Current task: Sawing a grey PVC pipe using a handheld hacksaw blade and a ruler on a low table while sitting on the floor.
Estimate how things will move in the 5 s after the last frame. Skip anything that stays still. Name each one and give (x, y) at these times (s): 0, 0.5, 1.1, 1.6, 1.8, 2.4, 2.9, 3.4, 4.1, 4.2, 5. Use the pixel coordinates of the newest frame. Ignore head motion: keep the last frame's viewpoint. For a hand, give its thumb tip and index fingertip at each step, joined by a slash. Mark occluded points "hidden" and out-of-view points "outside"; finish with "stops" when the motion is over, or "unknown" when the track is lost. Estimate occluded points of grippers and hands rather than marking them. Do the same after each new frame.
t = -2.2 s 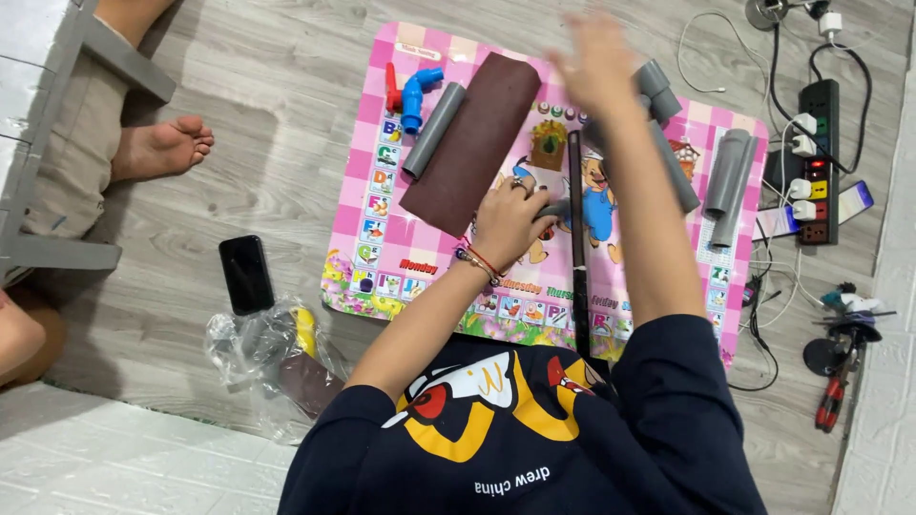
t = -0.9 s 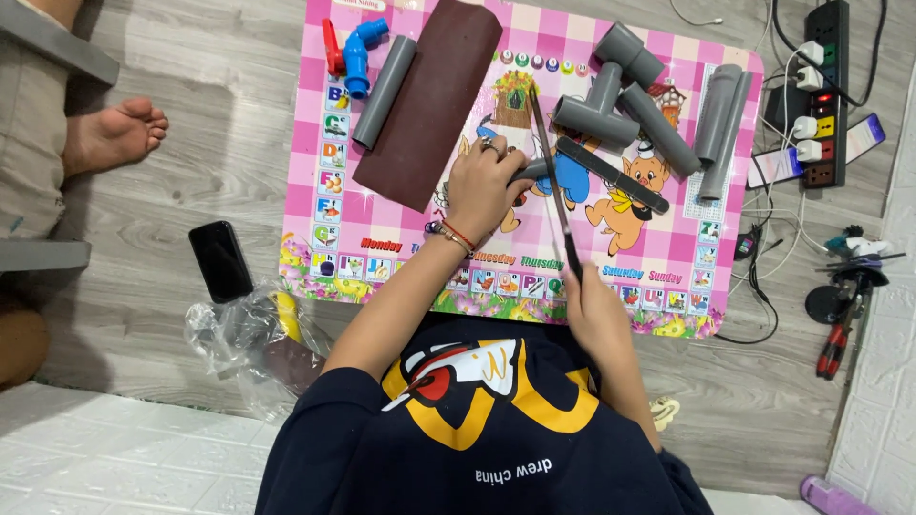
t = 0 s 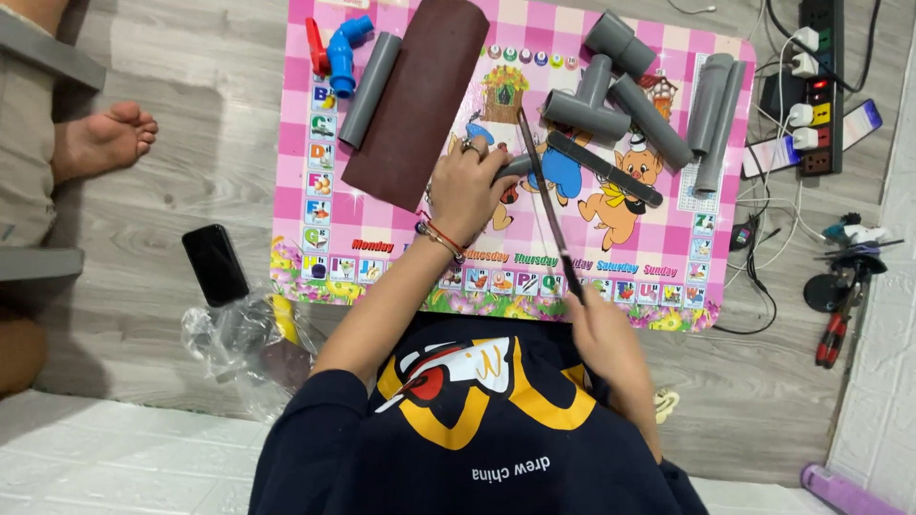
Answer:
hacksaw with black handle: (550, 207) (555, 187) (548, 198) (540, 196) (541, 197) (535, 181) (530, 178) (532, 192) (542, 196) (564, 185) (538, 201)
right hand: (567, 299)/(573, 311) (567, 282)/(568, 278) (574, 284)/(574, 276) (565, 289)/(565, 281) (564, 289)/(565, 282) (546, 269)/(556, 271) (554, 277)/(555, 273) (550, 288)/(556, 264) (559, 289)/(558, 276) (571, 286)/(569, 272) (557, 295)/(556, 282)

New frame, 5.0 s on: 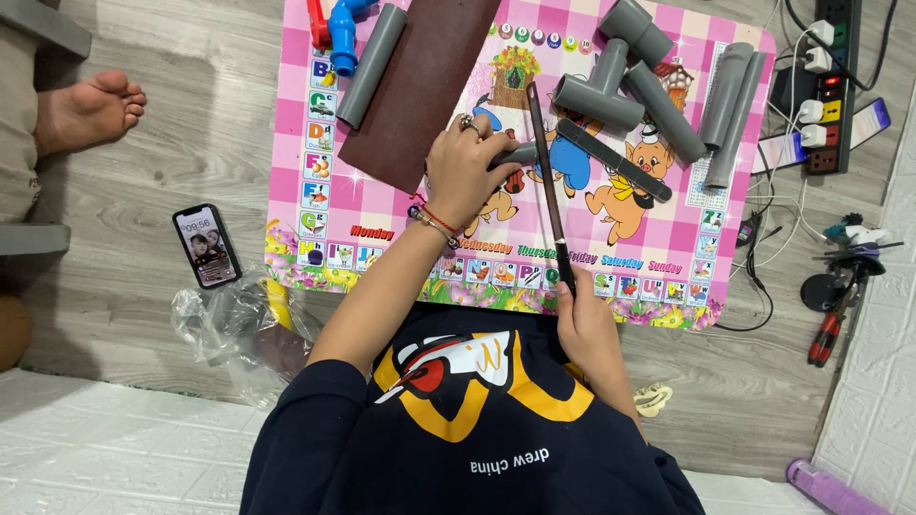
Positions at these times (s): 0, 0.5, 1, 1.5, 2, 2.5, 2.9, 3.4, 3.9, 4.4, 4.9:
hacksaw with black handle: (550, 189) (543, 180) (540, 186) (529, 171) (538, 170) (543, 169) (545, 172) (543, 169) (538, 166) (545, 164) (548, 171)
black smartphone: (206, 246) (206, 246) (206, 246) (206, 246) (206, 246) (206, 246) (206, 246) (206, 246) (223, 243) (224, 240) (232, 240)
left hand: (514, 167)/(508, 150) (515, 163)/(507, 149) (513, 163)/(503, 150) (501, 169)/(494, 154) (509, 161)/(498, 148) (508, 151)/(496, 121) (212, 277)/(187, 253) (212, 273)/(214, 260) (231, 250)/(178, 255) (248, 266)/(215, 250) (246, 273)/(236, 253)
right hand: (564, 286)/(563, 272) (547, 281)/(549, 271) (552, 279)/(555, 281) (536, 256)/(544, 252) (548, 273)/(544, 270) (553, 274)/(548, 271) (555, 277)/(548, 274) (549, 275)/(544, 271) (545, 270)/(541, 269) (550, 269)/(547, 267) (557, 270)/(553, 266)

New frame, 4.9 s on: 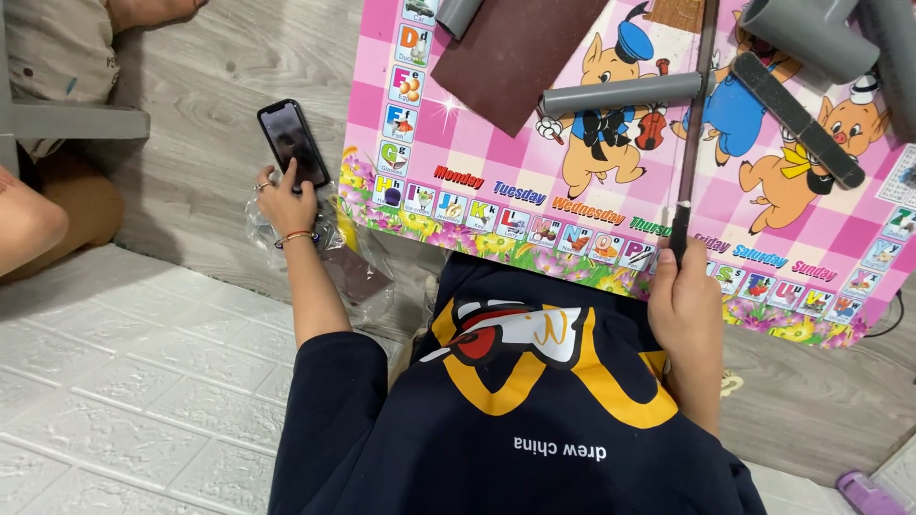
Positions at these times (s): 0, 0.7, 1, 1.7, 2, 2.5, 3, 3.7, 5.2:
left hand: (305, 183)/(296, 160) (294, 184)/(299, 166) (294, 184)/(297, 165) (299, 185)/(298, 164) (299, 182)/(304, 167) (292, 164)/(285, 134) (294, 166)/(283, 142) (284, 159)/(278, 132) (280, 165)/(276, 156)

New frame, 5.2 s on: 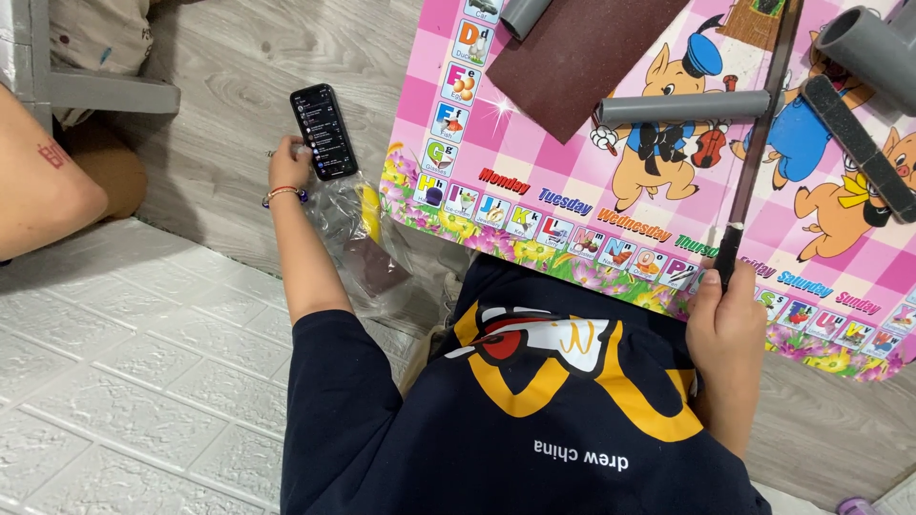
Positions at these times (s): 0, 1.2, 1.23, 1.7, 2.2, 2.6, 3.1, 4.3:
left hand: (306, 154)/(302, 144) (319, 138)/(301, 145) (316, 135)/(302, 145) (294, 123)/(299, 139) (313, 117)/(296, 132) (311, 114)/(299, 131) (292, 112)/(301, 130) (320, 161)/(305, 140)

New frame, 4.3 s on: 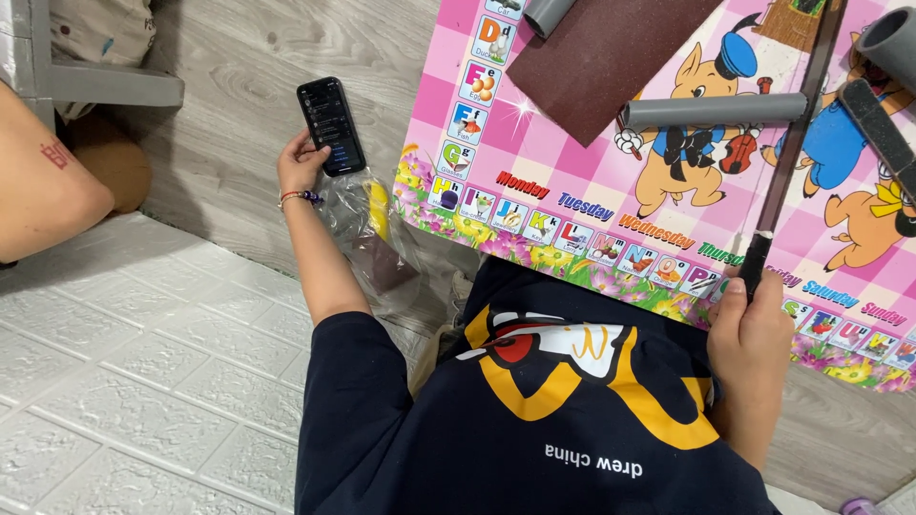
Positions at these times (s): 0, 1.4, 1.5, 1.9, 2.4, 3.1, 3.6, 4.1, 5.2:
hacksaw with black handle: (790, 147) (792, 146) (791, 145) (791, 144) (788, 145) (787, 145) (793, 144) (792, 143) (781, 131)
left hand: (325, 153)/(310, 131) (325, 143)/(310, 130) (333, 156)/(308, 130) (330, 158)/(308, 130) (324, 147)/(308, 131) (336, 146)/(302, 126) (339, 115)/(292, 94) (324, 144)/(321, 140) (341, 113)/(287, 105)

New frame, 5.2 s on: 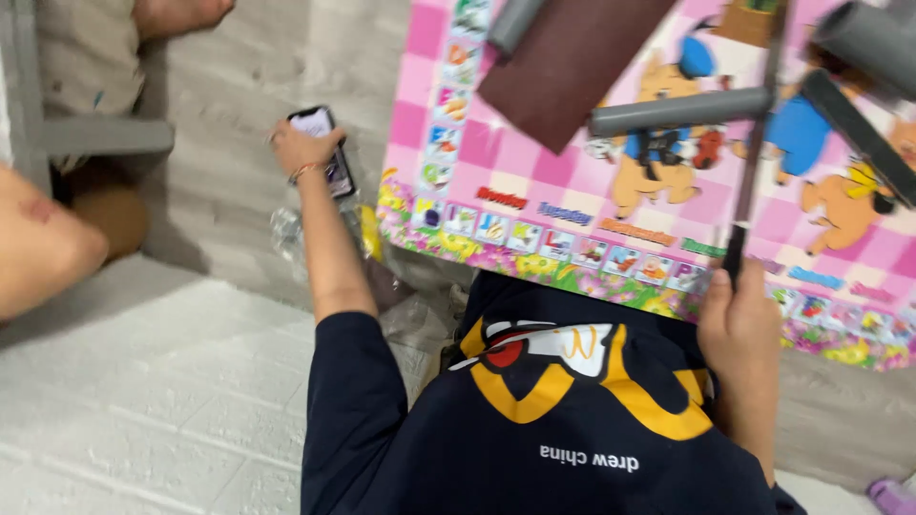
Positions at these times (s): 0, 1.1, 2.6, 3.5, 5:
hacksaw with black handle: (756, 140) (678, 151) (679, 158) (679, 158) (729, 135)
short grey PVC pipe: (680, 112) (680, 112) (694, 99) (670, 79) (704, 121)
black smartphone: (322, 152) hidden (358, 143) stops
left hand: (339, 133)/(288, 127) (559, 223)/(577, 179) (686, 161)/(735, 104) (637, 131)/(663, 92) (719, 127)/(704, 108)
right hand: (718, 280)/(721, 271) (677, 273)/(711, 235) outside (854, 332)/(891, 361) (722, 255)/(720, 253)

